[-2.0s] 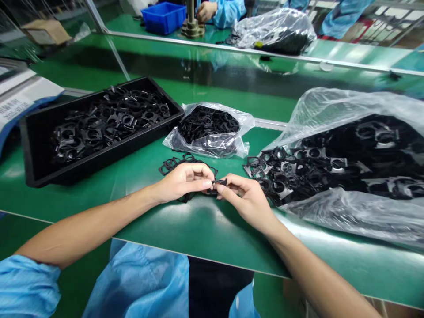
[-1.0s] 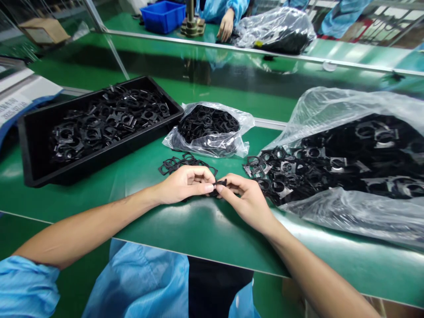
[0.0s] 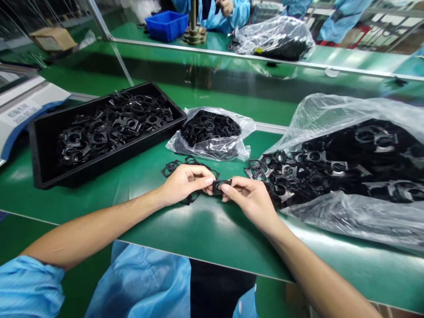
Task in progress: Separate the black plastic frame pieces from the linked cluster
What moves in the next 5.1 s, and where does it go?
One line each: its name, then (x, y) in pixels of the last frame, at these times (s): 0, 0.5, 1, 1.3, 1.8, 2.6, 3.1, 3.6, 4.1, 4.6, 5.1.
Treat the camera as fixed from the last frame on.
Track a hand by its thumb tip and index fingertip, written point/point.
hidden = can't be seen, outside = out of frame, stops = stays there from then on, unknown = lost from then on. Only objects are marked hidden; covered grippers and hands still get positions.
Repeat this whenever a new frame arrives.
right hand: (218, 184)/(226, 199) (216, 183)/(224, 196) (222, 181)/(222, 179) (222, 180)/(222, 180) (225, 178)/(221, 174) (221, 180)/(226, 177) (219, 184)/(223, 179) (217, 186)/(224, 183) stops

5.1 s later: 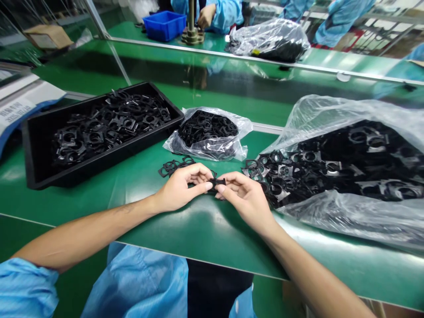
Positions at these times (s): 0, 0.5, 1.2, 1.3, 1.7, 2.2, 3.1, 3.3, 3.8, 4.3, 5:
left hand: (215, 185)/(212, 181) (215, 184)/(213, 184) (211, 178)/(214, 176) (211, 180)/(213, 175) (213, 186)/(214, 184) (210, 186)/(210, 188) (212, 184)/(207, 170) (211, 181)/(209, 173) (214, 185)/(215, 178) (213, 182)/(209, 180) (216, 190)/(211, 189)
right hand: (215, 185)/(219, 182) (215, 186)/(218, 186) (218, 182)/(218, 182) (218, 183)/(216, 184) (217, 188)/(207, 188) (214, 189)/(207, 190) (220, 182)/(221, 177) (220, 182)/(224, 178) (215, 189)/(212, 179) (218, 184)/(216, 184) (216, 184)/(221, 192)

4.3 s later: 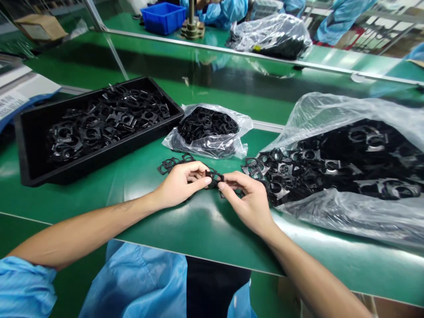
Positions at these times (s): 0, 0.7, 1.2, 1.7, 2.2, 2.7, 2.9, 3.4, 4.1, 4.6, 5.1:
left hand: (214, 180)/(209, 178) (216, 188)/(211, 187) (217, 190)/(214, 190) (217, 189)/(216, 187) (219, 184)/(214, 185) (218, 183)/(214, 181) (219, 182)/(213, 181) (217, 186)/(211, 186) (216, 180)/(213, 177) (215, 180)/(212, 176) (212, 180)/(214, 178)
right hand: (218, 182)/(216, 182) (217, 182)/(221, 190) (218, 184)/(223, 192) (217, 185)/(222, 192) (217, 183)/(222, 192) (216, 182)/(220, 190) (216, 183)/(219, 188) (213, 185)/(218, 193) (215, 183)/(217, 186) (215, 183)/(217, 185) (217, 182)/(213, 183)

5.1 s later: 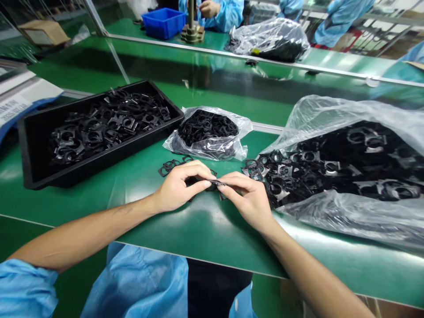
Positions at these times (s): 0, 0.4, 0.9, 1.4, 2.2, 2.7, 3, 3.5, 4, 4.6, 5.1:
left hand: (212, 182)/(215, 180) (213, 183)/(214, 177) (214, 185)/(215, 181) (217, 184)/(213, 181) (218, 187)/(215, 184) (216, 184)/(215, 179) (216, 185)/(215, 180) (216, 186)/(212, 184) (217, 190)/(214, 188) (216, 184)/(214, 179) (216, 182)/(213, 178)
right hand: (217, 184)/(213, 185) (218, 182)/(214, 179) (215, 186)/(216, 185) (216, 184)/(218, 183) (218, 182)/(217, 184) (218, 182)/(218, 179) (217, 185)/(219, 182) (218, 185)/(221, 183) (217, 187)/(219, 186) (218, 183)/(221, 183) (218, 184)/(222, 182)

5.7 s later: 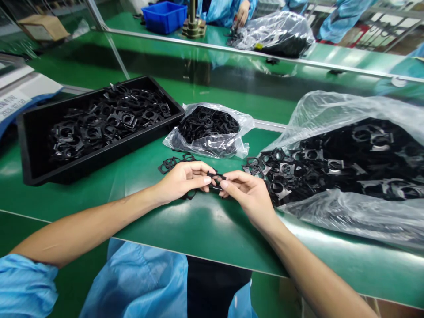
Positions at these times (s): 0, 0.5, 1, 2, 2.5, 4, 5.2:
black plastic frame piece: (216, 181) (215, 182) (215, 183) (215, 183) (216, 180) (217, 172) hidden
left hand: (216, 180)/(215, 175) (216, 180)/(214, 176) (216, 180)/(214, 177) (215, 181)/(214, 177) (214, 181)/(215, 177) (212, 170)/(208, 164) (103, 63)/(84, 61)
right hand: (219, 182)/(222, 180) (217, 183)/(220, 182) (215, 183)/(218, 183) (215, 184)/(217, 182) (217, 182)/(220, 180) (228, 180)/(226, 158) (238, 172)/(224, 172)

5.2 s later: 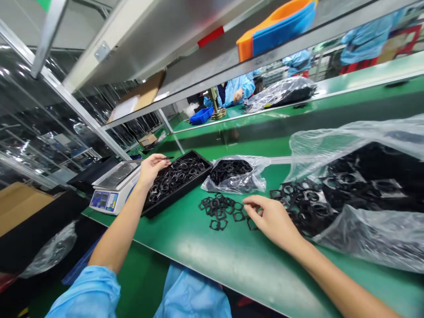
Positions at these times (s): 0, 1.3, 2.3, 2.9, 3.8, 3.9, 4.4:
black plastic frame piece: hidden (244, 226) (234, 221) (244, 199) (232, 209) stops
left hand: (172, 159)/(166, 159) (238, 227)/(242, 225) (231, 219)/(230, 224) (243, 223)/(240, 225) (229, 204)/(231, 206) stops
right hand: (247, 203)/(239, 205) (248, 224)/(245, 224) (230, 216)/(226, 216) (242, 197)/(242, 196) (232, 211)/(234, 205) stops

